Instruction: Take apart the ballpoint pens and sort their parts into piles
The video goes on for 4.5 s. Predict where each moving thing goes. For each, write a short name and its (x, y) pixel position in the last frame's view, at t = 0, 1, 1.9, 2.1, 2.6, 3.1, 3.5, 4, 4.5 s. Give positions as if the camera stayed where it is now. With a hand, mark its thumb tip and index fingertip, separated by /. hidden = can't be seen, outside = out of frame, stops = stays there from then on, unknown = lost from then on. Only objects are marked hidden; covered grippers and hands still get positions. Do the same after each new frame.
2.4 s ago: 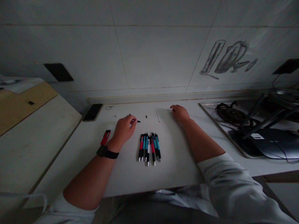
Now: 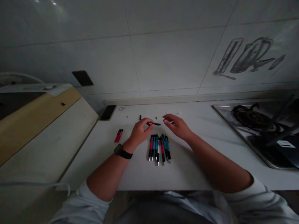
left hand: (153, 125)/(153, 124) (154, 127)/(151, 132) (154, 127)/(154, 129) (154, 127)/(155, 126) (154, 126)/(154, 126) (151, 123)/(151, 125) (128, 113)/(129, 113) (128, 117)/(130, 118) (127, 117)/(128, 117)
right hand: (166, 121)/(164, 118) (161, 126)/(160, 130) (161, 126)/(160, 125) (162, 125)/(162, 130) (160, 127)/(160, 126) stops

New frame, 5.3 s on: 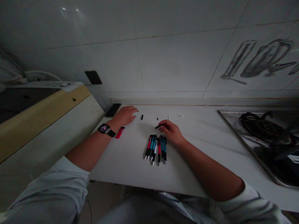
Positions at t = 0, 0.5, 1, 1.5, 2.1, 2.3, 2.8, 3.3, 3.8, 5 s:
black pen grip section: (158, 126) (159, 129) (142, 117) stops
blue pen barrel with black clicker: (165, 145) (165, 145) (165, 145) (165, 145) (165, 145) (165, 145) (165, 145) (167, 139) (156, 125) (155, 125)
black pen grip section with silver tip: (165, 157) (165, 157) (165, 157) (165, 157) (165, 157) (165, 157) (164, 157) (170, 149) (167, 127) (166, 126)
left hand: (135, 117)/(138, 113) (156, 134)/(161, 128) (142, 120)/(145, 114) (142, 120)/(144, 115) (145, 114)/(147, 109) (153, 123)/(154, 119) (155, 130)/(157, 128) (156, 131)/(160, 125) (154, 127)/(153, 125) (153, 126)/(152, 124)
right hand: (161, 127)/(159, 125) (159, 129)/(160, 121) (164, 126)/(163, 118) (163, 128)/(161, 120) (165, 128)/(162, 125) (165, 134)/(164, 133) (165, 138)/(165, 138) (166, 133)/(165, 128) (164, 128)/(163, 128) (165, 126)/(164, 129)

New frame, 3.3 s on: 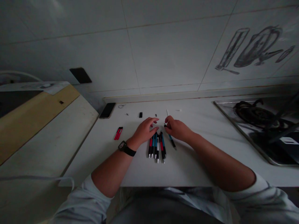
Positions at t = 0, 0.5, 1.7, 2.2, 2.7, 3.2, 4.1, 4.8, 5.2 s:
blue pen barrel with black clicker: (169, 134) (156, 122) (156, 122) (157, 121) (156, 122) (156, 122) stops
black pen grip section with silver tip: (173, 144) (168, 122) (168, 121) (168, 122) (167, 123) (167, 122) stops
left hand: (157, 128)/(159, 121) (154, 124)/(152, 122) (153, 123)/(152, 122) (153, 123)/(153, 121) (152, 122)/(152, 122) (150, 122)/(153, 122) (152, 121)/(153, 120) stops
right hand: (166, 129)/(165, 124) (164, 124)/(163, 124) (165, 121)/(164, 124) stops

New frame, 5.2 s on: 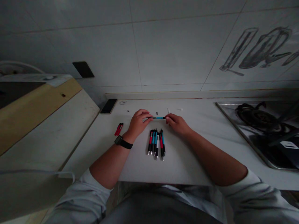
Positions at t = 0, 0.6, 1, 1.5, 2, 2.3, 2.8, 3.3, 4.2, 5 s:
blue pen barrel with black clicker: (156, 118) (157, 119) (157, 120) (153, 117) (149, 119) (145, 116) (126, 126) (124, 128) (122, 130) (122, 129)
black pen grip section with silver tip: (168, 118) (168, 122) (168, 122) (172, 121) (171, 122) (171, 121) (171, 121) (171, 122) (171, 121) (159, 123)
left hand: (152, 119)/(153, 117) (152, 119)/(153, 118) (153, 120)/(153, 118) (149, 117)/(151, 115) (148, 119)/(149, 116) (143, 116)/(144, 113) (127, 121)/(127, 119) unknown

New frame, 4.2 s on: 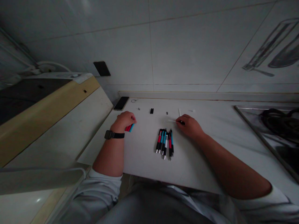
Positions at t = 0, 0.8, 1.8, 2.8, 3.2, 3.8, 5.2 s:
black pen grip section with silver tip: (181, 122) (169, 123) (163, 124) (159, 122) stops
white ink refill: (173, 120) (177, 116) (176, 117) (189, 111) (185, 112) (181, 115) hidden
left hand: (136, 122)/(134, 121) (169, 126)/(168, 122) (165, 125)/(167, 123) (161, 122)/(162, 121) stops
right hand: (178, 123)/(176, 123) (174, 119)/(176, 120) (174, 119)/(176, 119) (186, 112)/(187, 108) (183, 114)/(184, 112) (184, 119)/(181, 115) (174, 117)/(174, 114)

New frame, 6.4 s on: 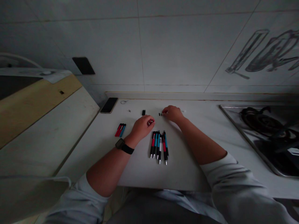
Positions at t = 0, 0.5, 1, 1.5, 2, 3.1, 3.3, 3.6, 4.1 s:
right hand: (164, 114)/(163, 113) (163, 115)/(163, 114) (163, 116)/(163, 116) (162, 115)/(162, 115) (157, 117)/(153, 114) (159, 115)/(158, 115) (160, 115)/(158, 114) (160, 119)/(156, 119) (168, 109)/(164, 108)

